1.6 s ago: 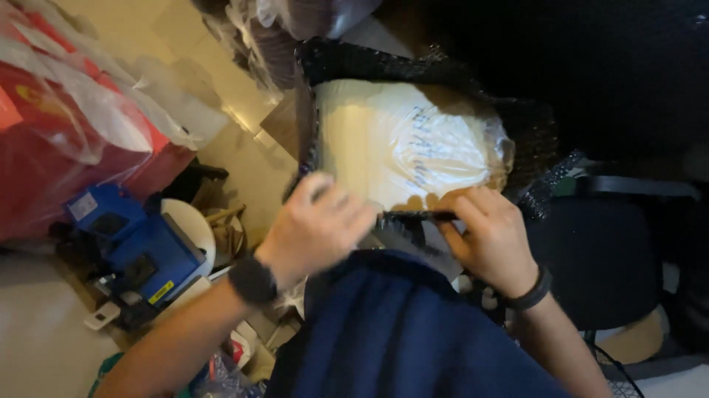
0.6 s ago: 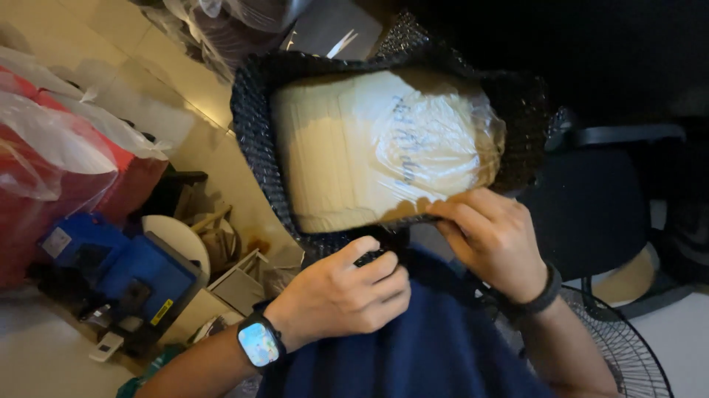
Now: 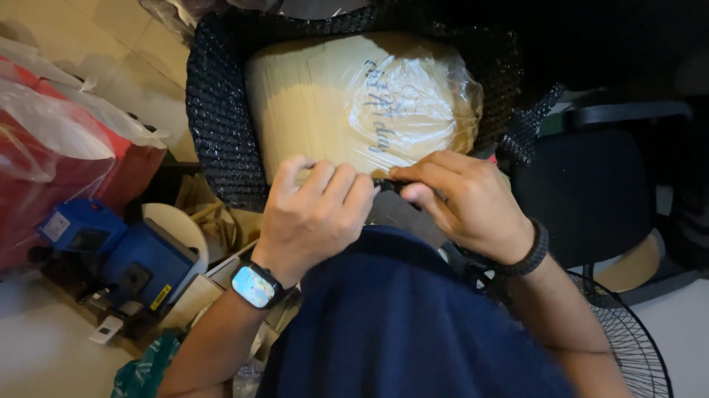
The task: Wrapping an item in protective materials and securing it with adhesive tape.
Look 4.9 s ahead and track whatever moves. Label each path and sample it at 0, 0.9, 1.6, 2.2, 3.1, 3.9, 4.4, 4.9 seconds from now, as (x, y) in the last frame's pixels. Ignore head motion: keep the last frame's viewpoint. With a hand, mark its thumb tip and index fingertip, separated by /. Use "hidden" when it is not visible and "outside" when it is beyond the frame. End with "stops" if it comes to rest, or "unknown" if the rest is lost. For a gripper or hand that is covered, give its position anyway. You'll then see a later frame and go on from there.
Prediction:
cream bundle in black bubble wrap: (357, 111) (336, 71) (318, 82) (340, 111) (356, 119) (334, 109) (288, 115) (281, 113)
red tape dispenser with clear tape roll: (493, 182) (493, 182) hidden hidden (489, 186) (581, 75) (337, 9) (367, 13)
left hand: (362, 178)/(353, 194) (345, 92)/(331, 93) (376, 153)/(379, 116) (376, 149)/(369, 137) (376, 152)/(352, 88) (364, 141)/(346, 84) (361, 142)/(342, 83) (358, 143)/(329, 80)
right hand: (397, 198)/(397, 171) (375, 115)/(374, 102) (368, 22)/outside (372, 97)/(356, 80) (452, 192)/(483, 178) (575, 95)/(624, 20) outside outside

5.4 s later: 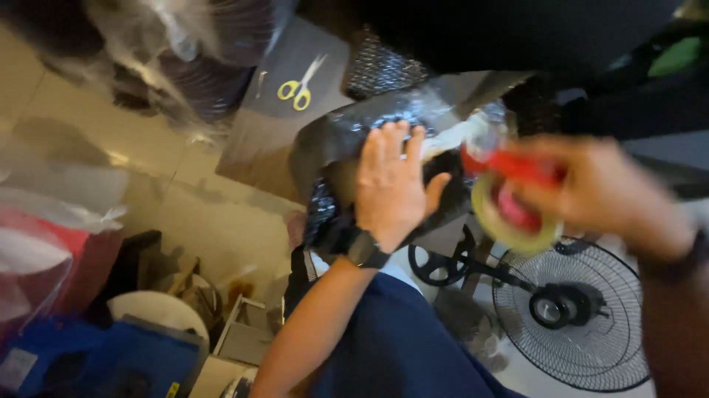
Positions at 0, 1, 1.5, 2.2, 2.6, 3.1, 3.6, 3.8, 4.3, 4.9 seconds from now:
cream bundle in black bubble wrap: (404, 155) (426, 160) (467, 165) (428, 168) (419, 157) (417, 158) (397, 162) (395, 168) (394, 166) (405, 164)
red tape dispenser with clear tape roll: (515, 197) (513, 252) (490, 209) (593, 205) (593, 205) (495, 208) (645, 89) (565, 71) (505, 65) (637, 236)
left hand: (447, 169)/(419, 128) (470, 221)/(484, 201) (523, 77)/(599, 58) (450, 130)/(465, 131) (488, 172)/(465, 121) (504, 172)/(471, 121) (496, 176)/(470, 122) (496, 175)/(466, 111) (495, 170)/(467, 108) (495, 178)/(468, 113)
right hand: (514, 191)/(502, 150) (470, 242)/(454, 230) (459, 203)/(471, 191) (472, 189)/(480, 155) (512, 203)/(510, 186) (454, 221)/(472, 197) (588, 101)/(609, 52) (533, 52)/(523, 27) (468, 54)/(472, 51) (545, 258)/(534, 224)

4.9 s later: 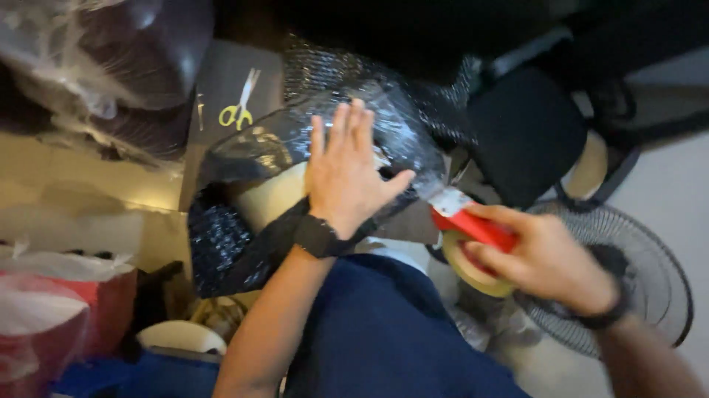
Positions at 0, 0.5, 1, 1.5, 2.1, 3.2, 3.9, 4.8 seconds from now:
cream bundle in black bubble wrap: (316, 177) (333, 179) (304, 178) (298, 177) (334, 169) (334, 169) (334, 169) (375, 156)
red tape dispenser with clear tape roll: (476, 243) (493, 228) (488, 241) (481, 240) (502, 247) (479, 228) (527, 210) (493, 204)
left hand: (412, 172)/(368, 109) (480, 175)/(484, 135) (433, 199)/(460, 139) (418, 183)/(451, 139) (454, 209)/(452, 219) (322, 27)/outside (389, 7)/(387, 26) (425, 63)/(414, 39)
right hand: (473, 250)/(466, 212) (446, 251)/(457, 211) (453, 243)/(440, 214) (438, 238)/(443, 226) (462, 277)/(482, 249) (457, 240)/(452, 218) (490, 242)/(507, 208) (463, 198)/(454, 197)

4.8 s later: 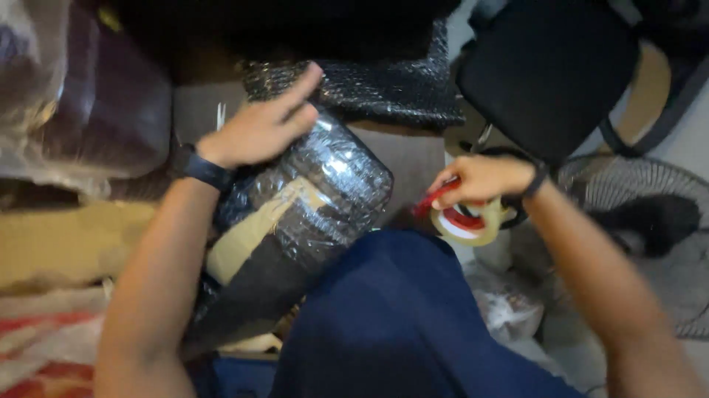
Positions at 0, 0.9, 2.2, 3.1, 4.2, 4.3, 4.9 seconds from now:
cream bundle in black bubble wrap: (290, 216) (263, 234) (225, 196) (246, 238) (158, 355) (151, 380) (184, 373)
red tape dispenser with clear tape roll: (461, 212) (349, 244) (349, 244) (349, 244) (217, 205) (160, 269) (167, 305)
left hand: (313, 106)/(317, 64) (226, 310)/(229, 273) (201, 290)/(204, 288) (298, 250)/(244, 261) (276, 289)/(238, 274) (271, 294)/(235, 277) (296, 257)/(239, 268)
right hand: (435, 205)/(432, 200) (295, 116)/(272, 94) (304, 248)/(307, 250) (315, 214)/(309, 213) (260, 224)/(192, 167) (198, 260)/(124, 241) (172, 313)/(163, 285)

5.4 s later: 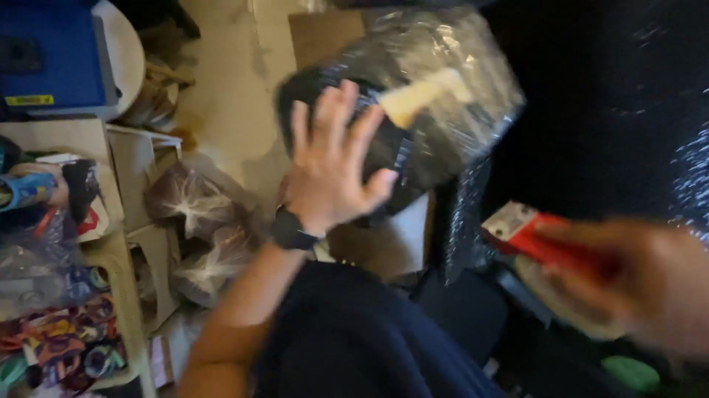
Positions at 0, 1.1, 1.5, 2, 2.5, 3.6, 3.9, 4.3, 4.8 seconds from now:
cream bundle in black bubble wrap: (401, 108) (378, 139) (374, 119) (401, 122) (420, 121) (412, 120) stops
red tape dispenser with clear tape roll: (554, 263) (395, 40) (390, 24) (495, 211) (480, 229) (447, 305) (453, 290) (449, 267) (450, 259)
left hand: (392, 170)/(377, 106) (398, 174)/(389, 123) (388, 169)/(387, 112) (401, 182)/(390, 123) (440, 140)/(431, 79) (434, 259)/(436, 257) (368, 117)/(381, 149) (311, 57)/(316, 57) (249, 65)/(236, 47)
right hand: (560, 273)/(531, 233) (378, 16)/(390, 13) (344, 15)/(380, 4) (488, 227)/(487, 171) (472, 259)/(479, 218) (445, 344)/(458, 310) (432, 321)/(451, 283) (445, 294)/(450, 260) (443, 272)/(443, 249)

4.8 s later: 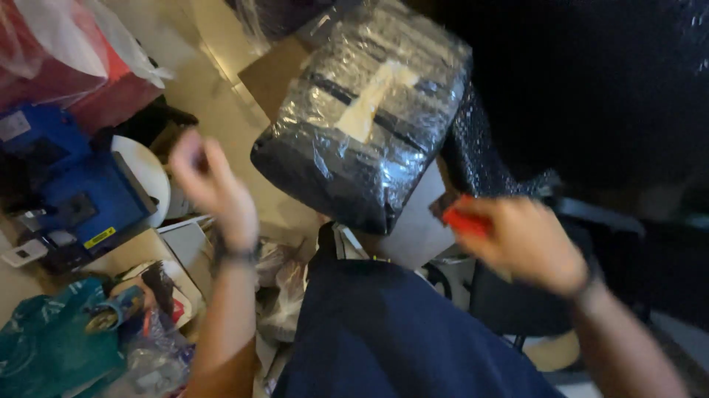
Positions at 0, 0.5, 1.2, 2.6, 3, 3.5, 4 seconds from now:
red tape dispenser with clear tape roll: (465, 221) (438, 292) (485, 257) (496, 222) (551, 240) (567, 282) (579, 314)
left hand: (209, 144)/(194, 136) (385, 268)/(384, 273) (250, 89)/(255, 95) (435, 234)/(447, 211) (471, 261)/(481, 251) (486, 320)/(492, 305) outside/(514, 367)
right hand: (462, 237)/(456, 214) (446, 336)/(438, 305) (484, 286)/(473, 258) (500, 271)/(492, 280) (580, 301)/(586, 252) (578, 354)/(594, 299) (576, 387)/(599, 340)

